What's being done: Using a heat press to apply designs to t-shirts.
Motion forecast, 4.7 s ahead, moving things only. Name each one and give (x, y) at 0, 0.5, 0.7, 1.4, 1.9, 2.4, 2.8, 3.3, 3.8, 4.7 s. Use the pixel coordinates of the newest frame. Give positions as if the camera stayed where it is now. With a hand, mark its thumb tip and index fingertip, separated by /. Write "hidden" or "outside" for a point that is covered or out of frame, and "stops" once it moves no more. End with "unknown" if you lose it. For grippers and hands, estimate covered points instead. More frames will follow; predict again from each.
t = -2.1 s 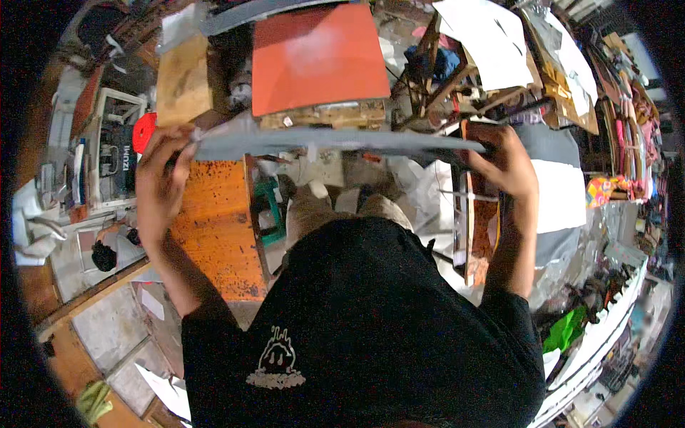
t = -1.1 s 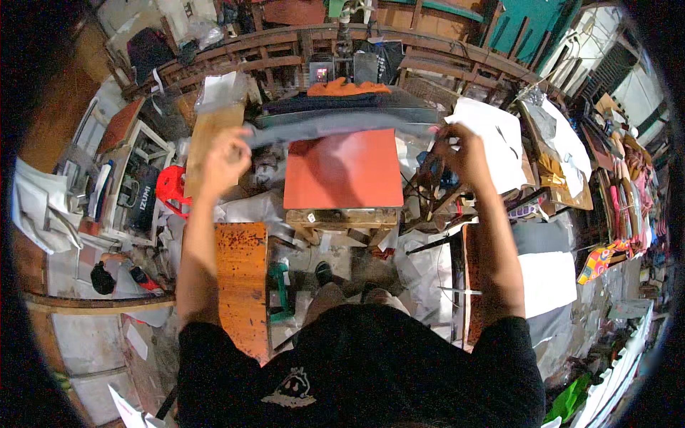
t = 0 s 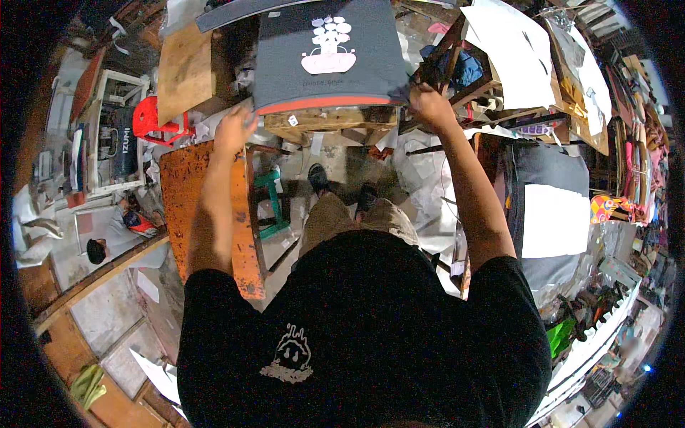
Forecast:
white cover sheet: (512, 53) (512, 53) (512, 53) (464, 128) (355, 74) (335, 51) (326, 43) (330, 78) (330, 78) hidden
heat press upper platen with lever: (252, 9) (252, 9) (252, 9) (252, 9) (252, 9) (252, 9) (252, 9) outside (396, 13) (330, 47)
left hand: (252, 118)/(246, 114) (304, 145)/(297, 127) (308, 199)/(306, 192) (401, 139)/(394, 131) (333, 59)/(330, 62) (321, 34)/(318, 29) (360, 81)/(356, 56) (351, 192)/(359, 179) (301, 189)/(310, 184) (353, 172)/(358, 172)
right hand: (414, 106)/(419, 101) (365, 141)/(368, 122) (440, 130)/(433, 138) (430, 172)/(429, 165) (387, 196)/(389, 192) (374, 197)/(377, 189) (361, 192)/(363, 188) unknown

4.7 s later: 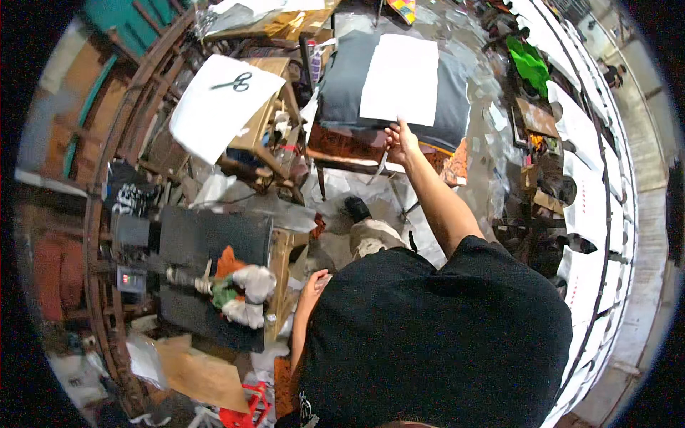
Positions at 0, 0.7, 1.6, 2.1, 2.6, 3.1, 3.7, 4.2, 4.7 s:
white cover sheet: (400, 79) (412, 45) (409, 53) (412, 52) outside (215, 93) (218, 113) stops
heat press upper platen with lever: (214, 278) (214, 278) (214, 278) (214, 278) (214, 278) (214, 278) (214, 278) (204, 274) (197, 286)
left hand: (324, 277)/(325, 270) (377, 132)/(363, 119) (381, 134)/(365, 125) (382, 135)/(365, 126) (376, 135)/(359, 129) (346, 177)/(332, 174) (236, 322)/(224, 314) (239, 311)/(220, 306) (144, 313)/(139, 302)
right hand: (397, 118)/(388, 125) (408, 50)/(399, 56) (410, 33)/(420, 36) (417, 27)/(421, 29) outside (237, 130)/(219, 119) (275, 308)/(251, 309) (238, 305)/(209, 313) (238, 322)/(220, 314)

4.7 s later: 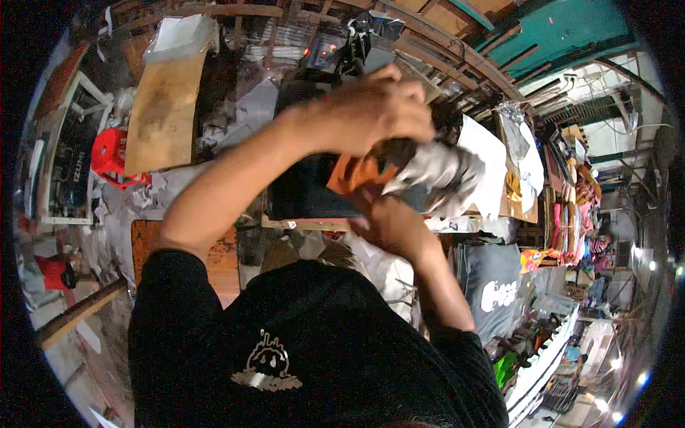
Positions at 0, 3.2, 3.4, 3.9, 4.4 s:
grey shirt panel with pink car print: hidden (324, 190) (324, 190) (340, 186) (399, 204)
white cover sheet: hidden (337, 183) (337, 183) (337, 183) (355, 188)
heat press upper platen with lever: (348, 155) (366, 121) (370, 117) stops
left hand: (398, 127)/(424, 136) (257, 208)/(258, 200) (255, 207)/(257, 203) (250, 211)/(252, 210) (231, 204)/(233, 187)
right hand: (359, 226)/(358, 202) (436, 121)/(427, 109) (454, 178)/(447, 184) (394, 214)/(389, 222) (432, 232)/(427, 233)

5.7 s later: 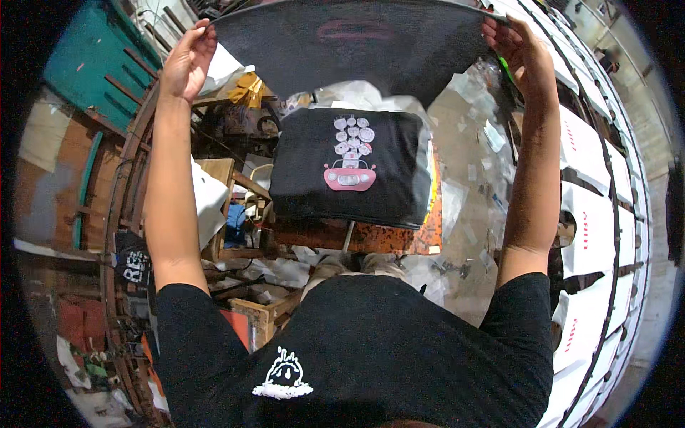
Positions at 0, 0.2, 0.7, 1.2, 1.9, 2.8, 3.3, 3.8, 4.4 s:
grey shirt panel with pink car print: (351, 48) (342, 54) (307, 156) (302, 168) (326, 170) (304, 152) stops
white cover sheet: (353, 94) (352, 116) (349, 155) (349, 162) (354, 163) (352, 163) (354, 154) (399, 146) (332, 151)
left hand: (196, 33)/(205, 24) (196, 67)/(204, 60) (260, 205)/(262, 202) (258, 211)/(260, 209) (276, 219)/(276, 217) (309, 224)/(304, 219) (347, 239)/(346, 218) (359, 227)/(359, 217) (345, 234)/(338, 211)
right hand: (513, 22)/(497, 17) (505, 52)/(491, 55) (438, 206)/(437, 210) (435, 222)/(438, 223) (420, 230)/(423, 227) (379, 216)/(386, 223) (371, 199)/(366, 209) (374, 168)/(365, 171) (365, 154)/(358, 164)

